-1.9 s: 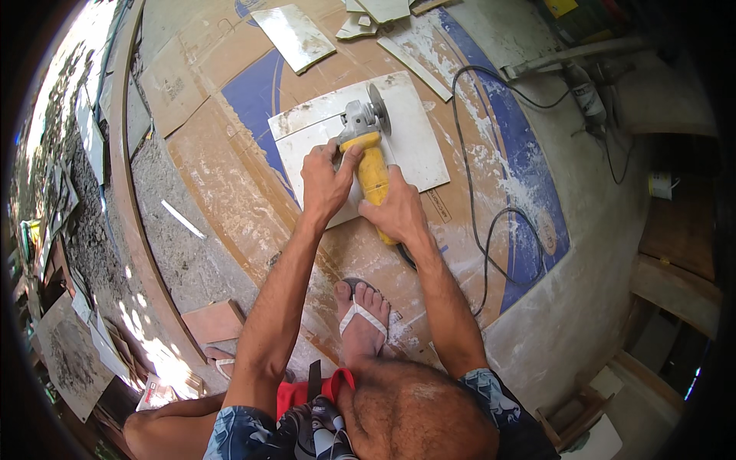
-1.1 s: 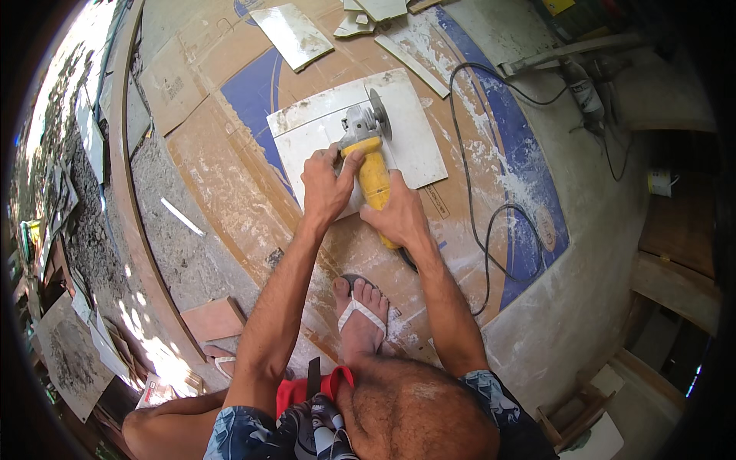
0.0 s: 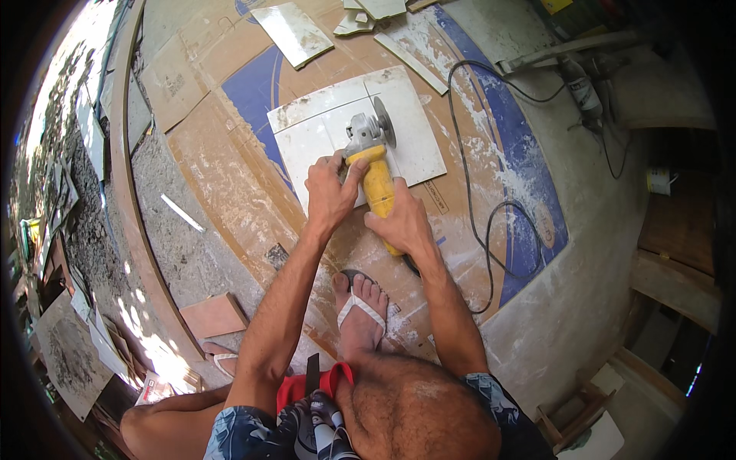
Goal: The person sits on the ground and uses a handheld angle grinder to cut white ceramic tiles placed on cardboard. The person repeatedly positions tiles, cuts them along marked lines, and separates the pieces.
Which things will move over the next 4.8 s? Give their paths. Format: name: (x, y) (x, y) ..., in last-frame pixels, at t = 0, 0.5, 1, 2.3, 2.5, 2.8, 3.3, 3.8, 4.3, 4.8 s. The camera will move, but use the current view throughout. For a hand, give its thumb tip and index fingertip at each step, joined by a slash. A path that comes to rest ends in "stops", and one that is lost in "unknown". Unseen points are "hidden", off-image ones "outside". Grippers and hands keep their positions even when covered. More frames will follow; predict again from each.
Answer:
yellow angle grinder: (374, 172) (375, 177) (378, 181) (382, 192) (382, 193) (384, 196) (386, 201) (388, 206) (390, 210) (392, 214)
left hand: (366, 161)/(348, 163) (367, 167)/(350, 167) (370, 172)/(352, 171) (373, 184)/(355, 180) (373, 186)/(355, 182) (375, 189)/(356, 185) (376, 194)/(358, 188) (378, 200)/(359, 190) (379, 205)/(360, 193) (382, 209)/(361, 193)

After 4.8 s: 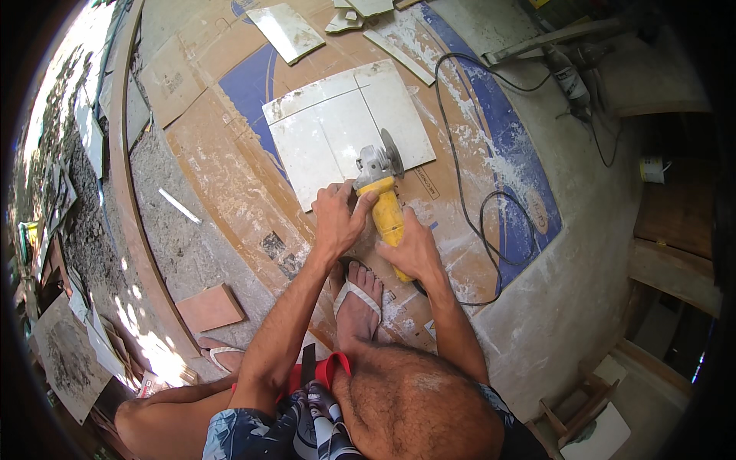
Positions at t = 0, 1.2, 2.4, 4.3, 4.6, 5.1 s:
yellow angle grinder: (384, 201) (404, 238) (448, 241) hidden hidden (430, 159)
narrow white tile offcut: (307, 95) (309, 92) outside hidden hidden (296, 10)
left hand: (374, 196)/(354, 183) (321, 134)/(295, 111) (311, 6)/(272, 4) (336, 110)/(328, 102) (351, 120)/(347, 111) (297, 159)/(287, 149)
right hand: (381, 243)/(401, 220) (395, 280)/(417, 254) (421, 275)/(448, 251) (402, 188)/(411, 166) (417, 190)/(428, 171) (406, 198)/(423, 179)

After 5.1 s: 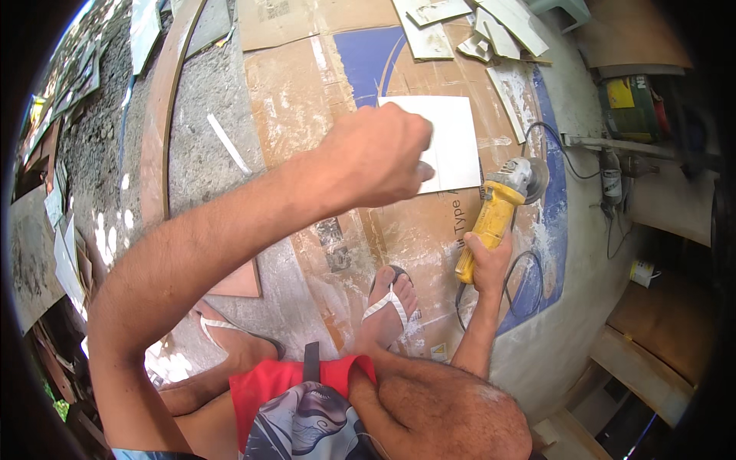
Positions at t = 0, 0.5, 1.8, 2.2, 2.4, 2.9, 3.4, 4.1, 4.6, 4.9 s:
yellow angle grinder: (499, 209) (412, 142) (401, 126) (401, 125) (401, 125) (402, 125) (402, 127) (402, 129) stops
left hand: (423, 169)/(407, 151) (405, 126)/(389, 124) (393, 110)/(381, 107) (393, 111)/(380, 107) (393, 109)/(381, 106) (393, 110)/(382, 108) (395, 111)/(382, 108) (396, 112)/(382, 110) (397, 116)/(382, 113) (396, 118)/(379, 114)
right hand: (467, 235)/(483, 222) (399, 187)/(424, 167) (387, 167)/(410, 152) (387, 167)/(410, 152) (387, 166)/(410, 151) (388, 166)/(411, 152) (388, 166)/(411, 152) (389, 170)/(413, 155) stops

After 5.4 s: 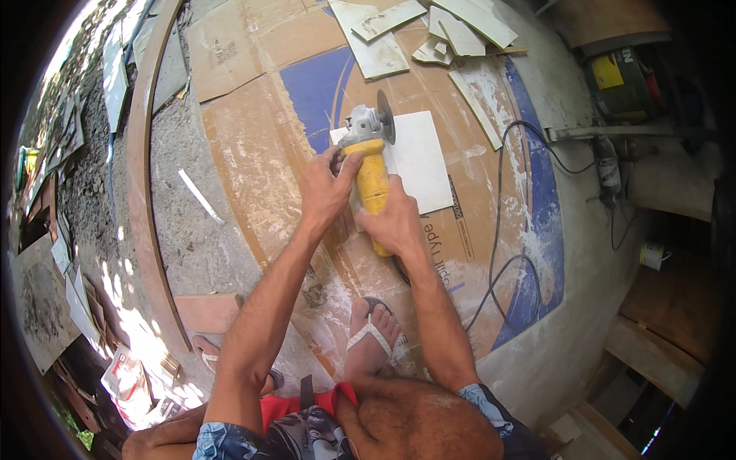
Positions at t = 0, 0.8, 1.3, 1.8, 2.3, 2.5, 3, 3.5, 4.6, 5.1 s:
yellow angle grinder: (369, 166) (371, 172) (372, 175) (373, 179) (375, 183) (376, 185) (377, 189) (378, 193) (380, 201) (381, 205)
left hand: (359, 152)/(347, 146) (360, 159)/(351, 151) (360, 162)/(347, 154) (362, 167)/(346, 161) (362, 171)/(346, 164) (363, 174)/(350, 165) (364, 178)/(353, 170) (366, 182)/(353, 174) (367, 190)/(354, 181) (367, 194)/(359, 186)
right hand: (361, 211)/(385, 189) (362, 217)/(387, 196) (362, 220)/(388, 199) (364, 224)/(389, 204) (364, 227)/(390, 207) (365, 229)/(390, 209) (368, 236)/(392, 212) (368, 239)/(394, 216) (372, 246)/(394, 224) (372, 250)/(395, 228)

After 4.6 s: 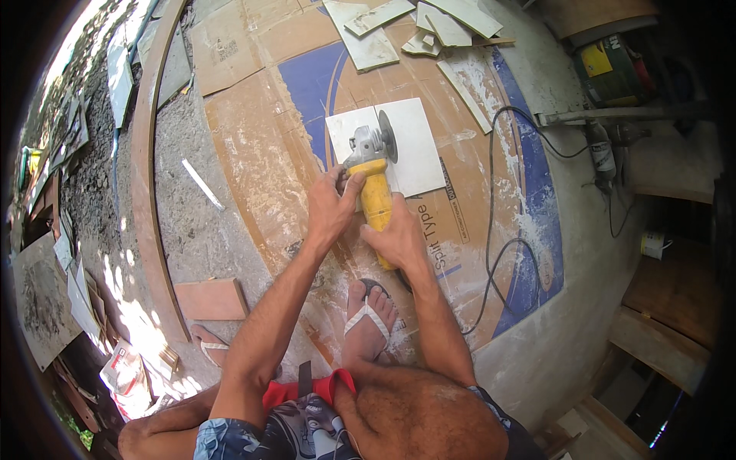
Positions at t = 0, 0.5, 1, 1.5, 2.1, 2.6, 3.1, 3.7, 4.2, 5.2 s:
yellow angle grinder: (374, 184) (376, 188) (377, 191) (377, 195) (379, 200) (380, 203) (382, 206) (382, 210) (382, 213) (385, 218)
left hand: (361, 172)/(350, 167) (362, 177)/(354, 172) (363, 180)/(356, 174) (364, 184)/(355, 178) (365, 189)/(358, 182) (365, 193)/(354, 186) (368, 198)/(354, 192) (367, 201)/(359, 194) (368, 204)/(357, 194) (369, 210)/(356, 202)
right hand: (367, 228)/(389, 207) (367, 232)/(390, 211) (367, 236)/(390, 213) (368, 239)/(392, 216) (369, 243)/(392, 221) (371, 246)/(394, 224) (374, 249)/(396, 228) (374, 253)/(397, 232) (376, 255)/(397, 234) (377, 261)/(399, 240)

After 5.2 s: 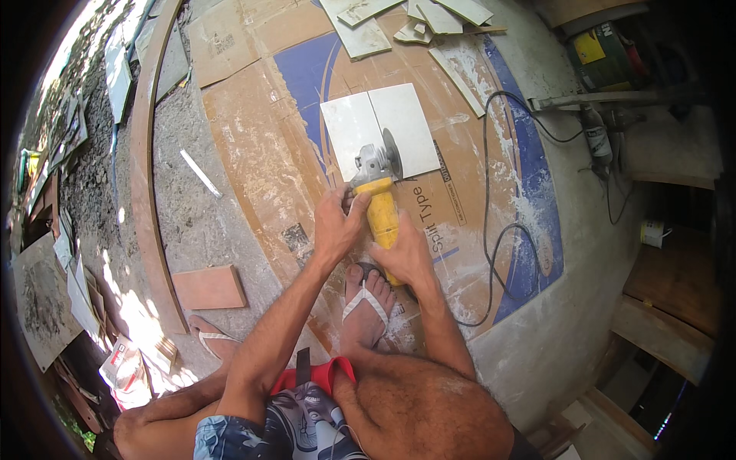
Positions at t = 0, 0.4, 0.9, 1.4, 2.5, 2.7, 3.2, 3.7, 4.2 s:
yellow angle grinder: (381, 201) (382, 203) (382, 206) (382, 208) (385, 216) (385, 220) (419, 257) (476, 247) (473, 234)
white rectangular tile half: (348, 140) (348, 140) (348, 140) (348, 140) (348, 140) (348, 140) (348, 140) (313, 98) (306, 104)
left hand: (364, 193)/(351, 187) (365, 196)/(354, 189) (367, 199)/(355, 192) (366, 201)/(353, 192) (368, 210)/(356, 200) (368, 215)/(355, 201) (377, 223)/(370, 196) (333, 162)/(334, 120) (352, 72)/(367, 26)
right hand: (373, 244)/(395, 223) (374, 247)/(396, 225) (375, 250)/(396, 228) (374, 252)/(396, 229) (378, 261)/(399, 238) (378, 265)/(400, 243) (401, 297)/(424, 273) (445, 283)/(469, 265) (447, 272)/(468, 252)

